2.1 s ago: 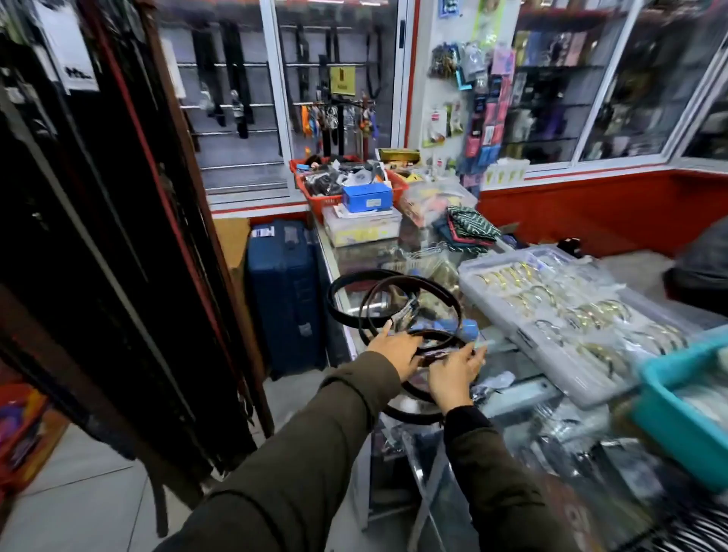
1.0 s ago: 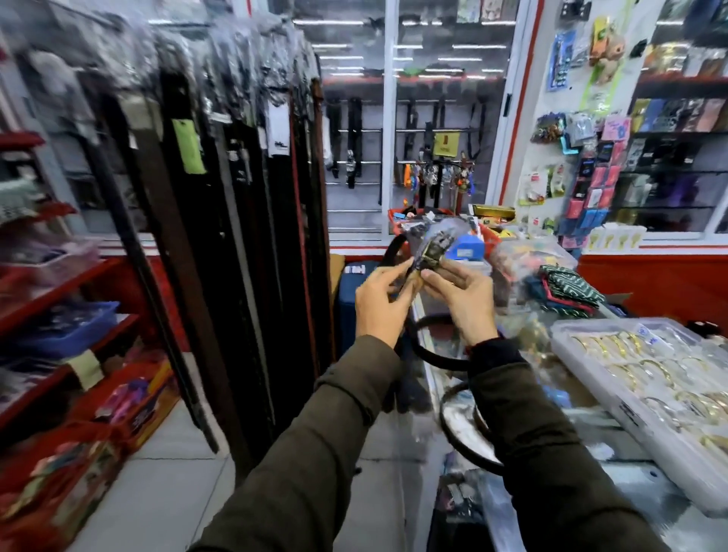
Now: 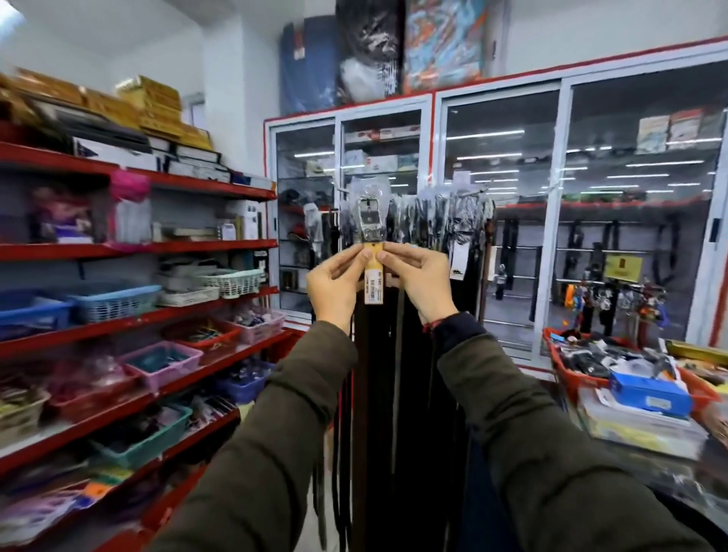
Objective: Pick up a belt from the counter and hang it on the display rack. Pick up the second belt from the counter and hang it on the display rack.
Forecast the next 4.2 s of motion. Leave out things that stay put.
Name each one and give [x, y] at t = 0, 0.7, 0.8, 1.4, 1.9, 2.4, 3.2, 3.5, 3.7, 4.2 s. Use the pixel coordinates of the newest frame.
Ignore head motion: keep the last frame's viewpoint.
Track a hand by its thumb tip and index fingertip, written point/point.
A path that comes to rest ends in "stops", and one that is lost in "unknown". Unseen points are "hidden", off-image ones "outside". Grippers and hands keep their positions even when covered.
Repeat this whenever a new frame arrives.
dark belt with barcode tag: [373, 370] [340, 337] [341, 338] [346, 375] stops
dark brown belt with yellow tag: outside outside outside outside outside outside outside outside outside [484, 496]
left hand: [368, 256]/[361, 252] [336, 217]/[332, 217] [338, 223]/[334, 224] [374, 269]/[359, 235] [481, 399]/[474, 362] outside outside outside [620, 521]/[604, 496] [493, 426]/[482, 411]
right hand: [381, 258]/[382, 250] [350, 218]/[350, 217] [351, 225]/[350, 224] [400, 274]/[393, 259] [520, 402]/[533, 372] outside outside outside [641, 515]/[644, 494] [506, 414]/[511, 401]

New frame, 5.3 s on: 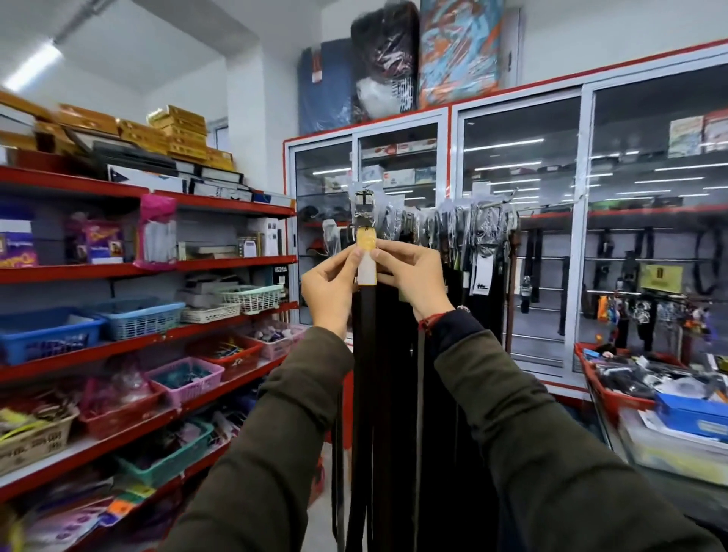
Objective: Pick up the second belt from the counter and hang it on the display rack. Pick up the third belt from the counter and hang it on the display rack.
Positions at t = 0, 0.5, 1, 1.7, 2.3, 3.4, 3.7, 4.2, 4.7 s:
black belt with large buckle: outside outside outside outside outside [616, 533] [583, 518] [546, 493] [524, 434]
left hand: [359, 254]/[357, 252] [357, 259]/[357, 260] [393, 314]/[372, 281] [573, 509]/[559, 459] outside [586, 489]/[584, 496] [558, 448]/[557, 449] [518, 390]/[511, 385] [522, 350]/[518, 341]
right hand: [376, 257]/[376, 248] [371, 262]/[369, 258] [422, 315]/[426, 291] [643, 547]/[689, 528] outside [607, 519]/[607, 510] [576, 467]/[578, 466] [535, 436]/[545, 424] [532, 368]/[535, 358]

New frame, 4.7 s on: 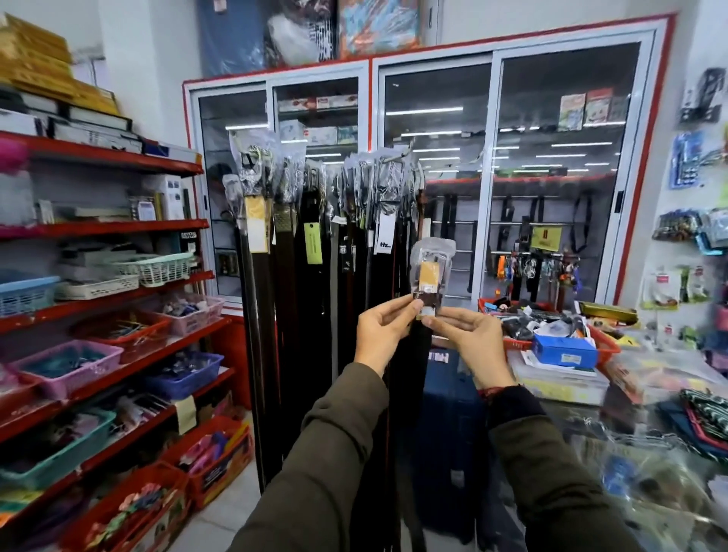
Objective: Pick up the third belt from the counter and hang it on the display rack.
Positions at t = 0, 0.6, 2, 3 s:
black belt with large buckle: [415, 381] [417, 317] [382, 285] [382, 285]
left hand: [418, 304]/[416, 296] [409, 204]/[402, 197] [385, 221]/[385, 175] [263, 224]/[256, 182]
right hand: [425, 320]/[429, 311] [425, 210]/[425, 204] [398, 225]/[405, 182] [274, 225]/[273, 184]

